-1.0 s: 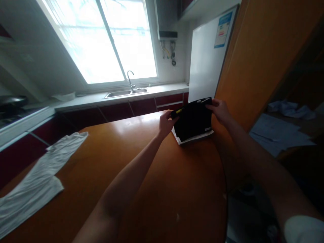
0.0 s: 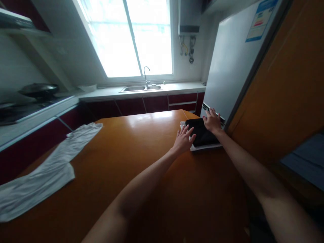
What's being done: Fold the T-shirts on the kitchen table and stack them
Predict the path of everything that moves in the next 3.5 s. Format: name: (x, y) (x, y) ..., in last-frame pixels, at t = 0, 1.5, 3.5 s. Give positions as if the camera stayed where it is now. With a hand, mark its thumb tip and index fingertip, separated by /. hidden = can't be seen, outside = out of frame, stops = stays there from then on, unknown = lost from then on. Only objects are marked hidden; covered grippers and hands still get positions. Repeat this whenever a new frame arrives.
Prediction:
white T-shirt: (53, 165) (111, 168) (160, 177)
left hand: (195, 136)/(193, 128) (95, 185)/(99, 179) (81, 200)/(67, 211)
right hand: (203, 116)/(205, 111) (128, 194)/(130, 193) (190, 150)/(190, 153)

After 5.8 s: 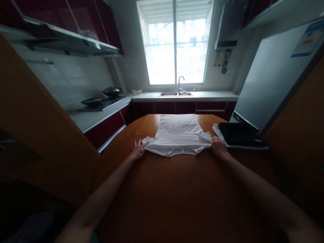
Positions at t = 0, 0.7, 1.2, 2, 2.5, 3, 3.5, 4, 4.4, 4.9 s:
white T-shirt: (177, 136) (179, 142) (180, 146) (182, 151) (181, 170) (181, 168) (182, 165) stops
right hand: (214, 145)/(210, 144) (199, 174)/(194, 166) (200, 168)/(196, 167) (205, 171)/(207, 160) (202, 162)/(202, 154) (196, 134)/(197, 131) (195, 130)/(198, 127) (195, 127)/(198, 124) (203, 162)/(202, 153) (216, 176)/(216, 164)

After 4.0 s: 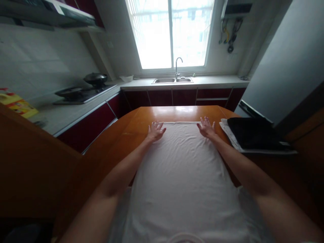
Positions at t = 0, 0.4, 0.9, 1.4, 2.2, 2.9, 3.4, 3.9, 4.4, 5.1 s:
white T-shirt: (181, 170) (181, 170) (181, 170) (185, 172) (187, 179) (186, 182) (187, 187) (186, 190) (181, 170) (184, 180)
left hand: (166, 129)/(163, 123) (152, 186)/(153, 170) (107, 207)/(104, 197) (115, 201)/(112, 201) (138, 184)/(145, 181) (146, 187)/(150, 182) (149, 186)/(152, 182) (161, 196)/(163, 178) (161, 194)/(162, 177) (159, 193)/(163, 181)
right hand: (197, 124)/(201, 119) (212, 176)/(209, 162) (233, 204)/(231, 182) (173, 212)/(170, 199) (160, 236)/(154, 234) (161, 229)/(157, 220) (164, 233)/(158, 229) (185, 223)/(180, 214) (279, 210)/(280, 205) (252, 192)/(243, 186)

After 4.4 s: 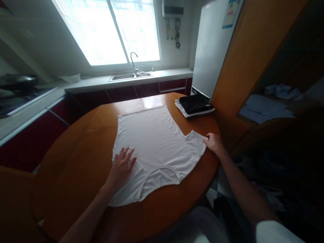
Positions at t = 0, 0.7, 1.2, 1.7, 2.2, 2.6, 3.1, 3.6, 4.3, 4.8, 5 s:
left hand: (135, 158)/(135, 150) (133, 157)/(135, 151) (133, 158)/(134, 151) (132, 157)/(134, 151) (132, 158)/(135, 151) (133, 158)/(136, 152) (133, 158)/(134, 149) (141, 163)/(137, 152) (135, 167)/(137, 156) (112, 211)/(124, 205) (105, 210)/(124, 197)
right hand: (205, 140)/(206, 138) (186, 132)/(183, 131) (175, 138)/(175, 131) (175, 137)/(177, 138) (172, 153)/(174, 154) (173, 153)/(173, 155) (172, 149)/(172, 139) (171, 153)/(171, 142) (174, 151)/(172, 141) (193, 173)/(186, 171) (194, 168)/(187, 171)

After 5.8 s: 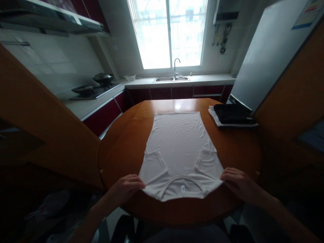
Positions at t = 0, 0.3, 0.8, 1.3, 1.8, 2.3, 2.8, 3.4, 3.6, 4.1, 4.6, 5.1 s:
white T-shirt: (180, 148) (179, 149) (178, 138) (178, 136) (178, 135) (178, 135) (178, 135) (179, 137) (177, 148) stops
left hand: (142, 187)/(146, 190) (142, 176)/(143, 177) (153, 139)/(152, 140) (155, 135)/(153, 134) (169, 143)/(169, 136) (179, 147)/(179, 138) (152, 151)/(154, 142) (146, 161)/(150, 162) (143, 169)/(145, 172) (155, 146)/(155, 148) (154, 143)/(154, 144) (167, 155)/(167, 145)
right hand: (223, 180)/(221, 184) (218, 163)/(217, 165) (202, 135)/(202, 137) (203, 133)/(203, 135) (190, 141)/(190, 133) (181, 145)/(183, 136) (203, 143)/(201, 136) (215, 157)/(212, 159) (214, 159)/(212, 160) (198, 141)/(198, 144) (197, 137)/(196, 139) (192, 149)/(191, 140)

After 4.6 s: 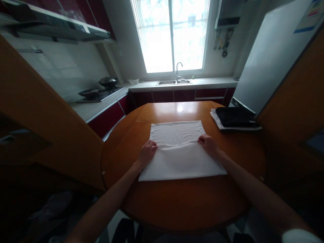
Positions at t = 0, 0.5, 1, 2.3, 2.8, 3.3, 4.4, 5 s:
white T-shirt: (179, 149) (179, 150) (179, 150) (179, 148) (179, 149) (177, 159) (177, 149) (177, 150)
left hand: (156, 146)/(156, 147) (168, 158)/(168, 148) (153, 149)/(152, 151) (148, 177)/(154, 166) (140, 175)/(147, 174) (133, 156)/(137, 157) (168, 142)/(170, 137) (150, 139)/(149, 139)
right hand: (199, 141)/(198, 142) (194, 152)/(193, 143) (206, 145)/(206, 147) (214, 169)/(207, 161) (219, 169)/(215, 169) (222, 150)/(219, 151) (185, 142)/(183, 135) (201, 134)/(201, 134)

